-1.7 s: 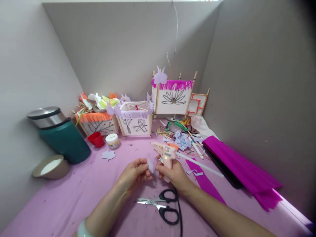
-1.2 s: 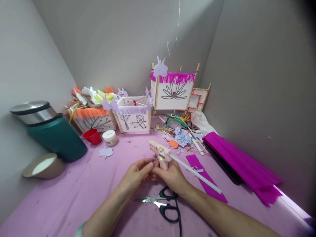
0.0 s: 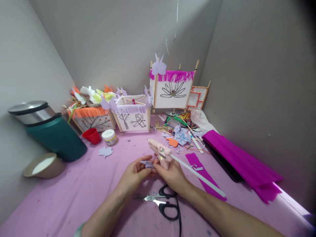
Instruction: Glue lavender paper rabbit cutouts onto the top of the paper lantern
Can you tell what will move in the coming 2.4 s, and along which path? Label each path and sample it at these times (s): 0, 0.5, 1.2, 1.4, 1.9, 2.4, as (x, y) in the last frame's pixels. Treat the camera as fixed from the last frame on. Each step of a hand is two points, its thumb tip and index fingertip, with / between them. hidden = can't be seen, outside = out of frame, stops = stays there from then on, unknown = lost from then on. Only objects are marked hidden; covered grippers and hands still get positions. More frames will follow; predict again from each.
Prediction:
pink hot glue gun: (162, 152) (169, 147) (164, 162) (163, 164) stops
lavender paper rabbit cutout: (148, 164) (152, 165) (136, 156) (137, 156) (135, 158) (135, 159)
left hand: (156, 168)/(152, 157) (155, 168)/(153, 165) (130, 160)/(133, 156) (130, 161)/(133, 156) (130, 162)/(125, 142) (130, 162)/(126, 143)
right hand: (155, 164)/(154, 167) (158, 159)/(161, 162) (157, 173)/(157, 182) (155, 174)/(157, 186) stops

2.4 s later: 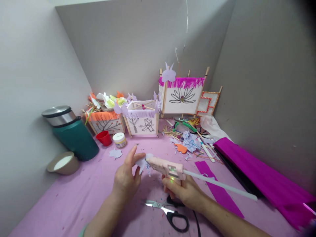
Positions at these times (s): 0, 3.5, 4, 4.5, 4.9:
pink hot glue gun: (170, 170) hidden hidden hidden (176, 158)
lavender paper rabbit cutout: (144, 163) (205, 75) stops
left hand: (139, 166)/(136, 146) (205, 77)/(200, 78) (210, 75)/(204, 75) (157, 128)/(150, 141) (104, 151)/(105, 153)

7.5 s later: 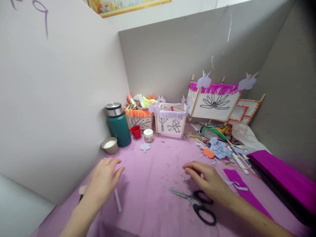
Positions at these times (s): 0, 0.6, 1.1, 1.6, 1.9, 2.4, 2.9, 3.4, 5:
pink hot glue gun: (84, 191) (124, 163) stops
lavender paper rabbit cutout: (145, 147) (148, 147) (196, 163) (191, 157) (193, 159) (195, 161) (197, 162) (198, 162) hidden
left hand: (121, 167)/(120, 163) (146, 147)/(145, 146) (194, 163)/(192, 167) (182, 155)/(181, 154) (197, 160)/(197, 162) (197, 162)/(194, 163) (202, 166)/(195, 164) (201, 166)/(195, 165) (196, 172)/(199, 171)
right hand: (187, 170)/(183, 173) (192, 170)/(188, 172) (194, 167)/(196, 172) (199, 162)/(195, 174) (197, 162)/(194, 176) (197, 164)/(199, 172) (201, 163)/(202, 172) (205, 159)/(203, 167) (228, 121)/(231, 121)

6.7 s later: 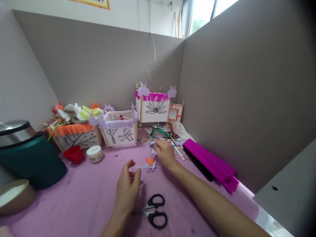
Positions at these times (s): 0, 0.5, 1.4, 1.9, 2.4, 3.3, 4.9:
bunch of lavender paper scraps: (153, 147) (146, 149) (135, 155) (145, 151) (149, 164) (139, 161) hidden
orange paper cutout: (150, 161) (150, 161) (150, 161) (150, 161) (150, 161) (130, 172) hidden
lavender paper offcut with holes: (146, 167) (146, 167) (146, 167) (146, 167) (138, 180) (139, 189) (139, 189)
left hand: (139, 167)/(135, 161) (139, 171)/(140, 169) (127, 169)/(128, 168) (129, 178)/(130, 173) (134, 184)/(132, 173) (119, 185)/(127, 168) (112, 167)/(115, 168)
right hand: (154, 147)/(151, 146) (148, 152)/(146, 153) (139, 152)/(141, 150) (147, 156)/(146, 157) (155, 162)/(153, 162) (142, 165)/(143, 168) unknown

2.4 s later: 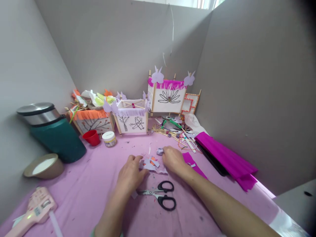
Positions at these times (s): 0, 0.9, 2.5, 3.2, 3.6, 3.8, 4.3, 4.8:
bunch of lavender paper scraps: (160, 152) (152, 148) hidden (154, 150) (164, 144) (157, 153) (164, 157) (164, 157)
orange paper cutout: (154, 163) (143, 156) hidden hidden hidden hidden hidden hidden
lavender paper offcut with holes: (151, 166) (150, 174) stops
magenta crepe paper strip: (194, 167) (194, 167) (194, 167) (194, 167) (194, 167) (194, 167) (197, 173) (159, 152)
left hand: (145, 169)/(143, 159) (132, 168)/(138, 154) (125, 151)/(128, 153) (135, 152)/(135, 152) (143, 156)/(142, 156) (144, 157)/(144, 158) (145, 157)/(146, 158) (153, 156)/(150, 154)
right hand: (165, 152)/(163, 151) (153, 153)/(154, 156) unknown

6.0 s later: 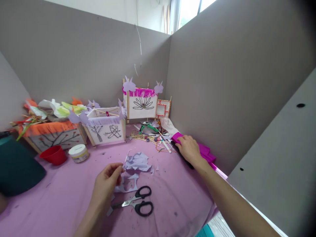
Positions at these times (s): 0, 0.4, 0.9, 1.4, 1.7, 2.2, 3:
bunch of lavender paper scraps: (138, 162) (138, 162) (138, 162) (138, 162) (138, 162) (120, 164) (131, 156)
left hand: (124, 165)/(122, 166) (124, 166)/(122, 166) (124, 166)/(122, 166) (122, 166)/(122, 167) (118, 167)/(120, 167) (119, 169)/(116, 160) (110, 203)/(113, 190)
right hand: (175, 145)/(176, 143) (160, 146)/(163, 145) (160, 138)/(162, 137) (156, 153)/(159, 153) (153, 157)/(153, 158) (132, 160)/(134, 157) (154, 156)/(155, 158)

